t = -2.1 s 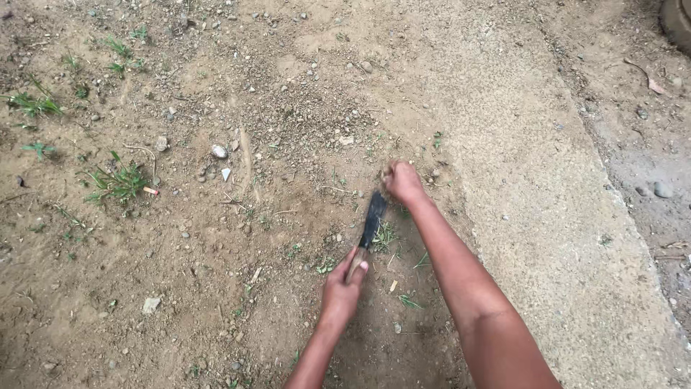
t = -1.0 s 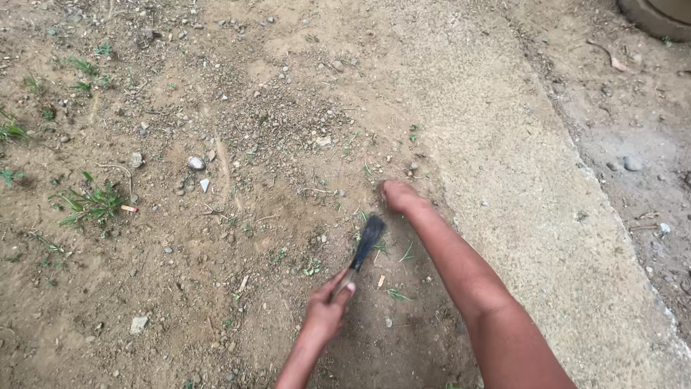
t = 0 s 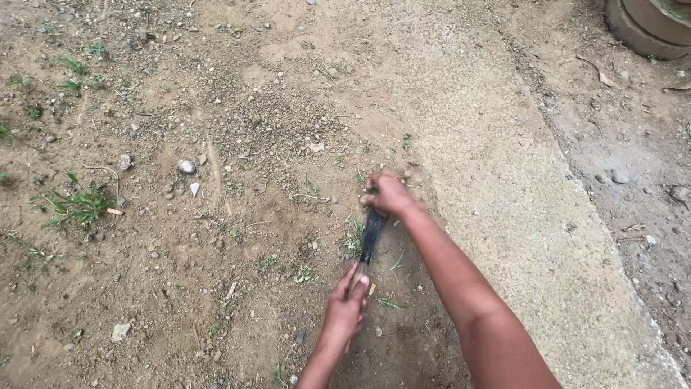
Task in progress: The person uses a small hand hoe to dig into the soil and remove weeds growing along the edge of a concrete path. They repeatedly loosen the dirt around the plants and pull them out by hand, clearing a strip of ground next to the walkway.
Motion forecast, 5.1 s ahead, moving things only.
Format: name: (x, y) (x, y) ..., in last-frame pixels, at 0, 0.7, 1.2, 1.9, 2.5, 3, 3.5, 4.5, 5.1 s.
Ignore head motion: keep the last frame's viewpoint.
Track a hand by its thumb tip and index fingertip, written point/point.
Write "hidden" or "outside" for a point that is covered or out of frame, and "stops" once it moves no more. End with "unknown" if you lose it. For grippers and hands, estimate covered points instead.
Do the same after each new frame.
hand hoe with black blade and wooden handle: (367, 250) (328, 265) (320, 262) (301, 263) (243, 291) (223, 291) (113, 283) (113, 268) (127, 255)
leafy green weed clump: (85, 205) (85, 205) (85, 205) (85, 205) (85, 205) (85, 205) (85, 205) (85, 205) (134, 190)
left hand: (363, 284)/(358, 265) (335, 299)/(322, 281) (326, 294)/(316, 277) (306, 299)/(297, 280) (262, 323)/(252, 304) (235, 331)/(224, 316) (118, 306)/(126, 294) (121, 294)/(122, 278) (135, 284)/(132, 267)
right hand: (366, 190)/(369, 197) (351, 195)/(347, 195) (332, 188)/(331, 189) (319, 185)/(318, 185) (269, 200)/(267, 201) (217, 228)/(212, 227) (190, 239)/(191, 236) (146, 246)/(146, 241) (163, 195)/(152, 189)

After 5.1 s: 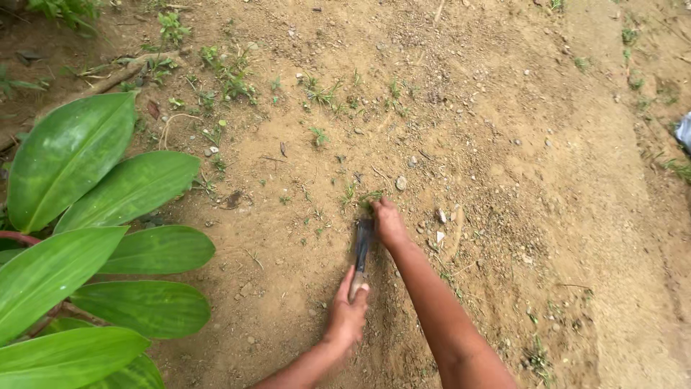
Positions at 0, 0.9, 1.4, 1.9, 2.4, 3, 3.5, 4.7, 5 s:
hand hoe with black blade and wooden handle: (361, 259) (361, 278) (366, 265) (368, 244) (368, 243) (368, 234) (340, 262) (339, 249) (334, 247)
leafy green weed clump: (370, 200) (379, 196) (375, 198) (375, 193) (378, 192) (387, 190) (419, 243) stops
left hand: (364, 293)/(350, 269) (345, 318)/(341, 288) (366, 292)/(355, 268) (365, 274)/(355, 249) (365, 276)/(352, 252) (359, 264)/(357, 236) (332, 296)/(327, 274) (340, 274)/(330, 253) (332, 274)/(323, 253)
right hand: (379, 215)/(371, 204) (406, 235)/(405, 229) (385, 209)/(381, 198) (389, 216)/(388, 217) (378, 199)/(381, 187) (385, 200)/(380, 201) (354, 215)/(356, 204) (340, 200)/(343, 195) (341, 196)/(348, 200)

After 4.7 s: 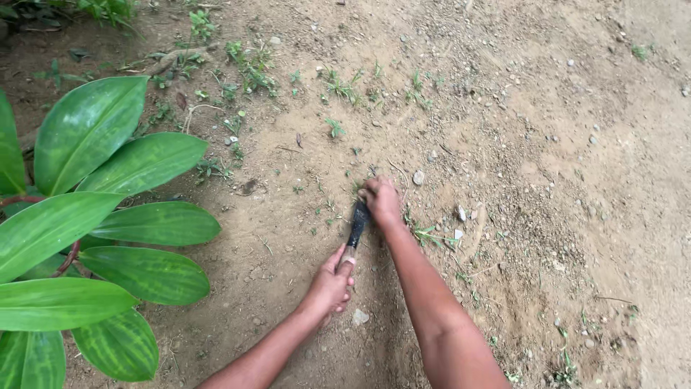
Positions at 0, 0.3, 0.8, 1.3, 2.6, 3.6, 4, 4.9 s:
hand hoe with black blade and wooden handle: (353, 239) (348, 237) (349, 229) (357, 222) (293, 262) (299, 268) (277, 263) (268, 256)
small grass tuft: (361, 188) (365, 182) (383, 173) (405, 176) (369, 213) stops
left hand: (352, 264)/(344, 243) (344, 264)/(338, 242) (338, 264)/(334, 241) (346, 255)/(347, 228) (281, 294)/(281, 271) (285, 303)/(284, 278) (262, 303)/(261, 279) (256, 295)/(251, 265)
right hand: (360, 191)/(363, 186) (362, 187)/(368, 191) (375, 180)/(382, 185) (395, 181)/(397, 186) (323, 208)/(323, 201) (322, 197)/(322, 198) (298, 210)/(301, 213) (316, 220)/(315, 216)

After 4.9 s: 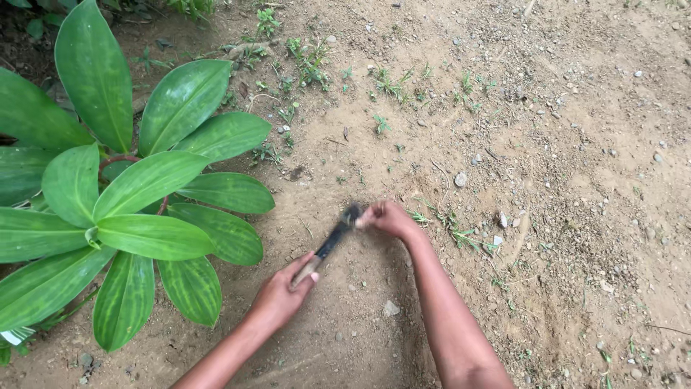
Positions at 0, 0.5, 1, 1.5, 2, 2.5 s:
hand hoe with black blade and wooden handle: (326, 246) (316, 231) (319, 226) (290, 211) (275, 247) (325, 278)
left hand: (313, 279)/(309, 252) (302, 261)/(302, 243) (309, 252)/(306, 235) (280, 242)/(280, 220) (229, 268)/(234, 260) (305, 299)/(310, 276)
right hand: (366, 222)/(365, 218) (353, 181)/(354, 183) (345, 185)/(341, 177) (341, 195)/(344, 193) (313, 217)/(315, 217) (400, 233)/(403, 229)

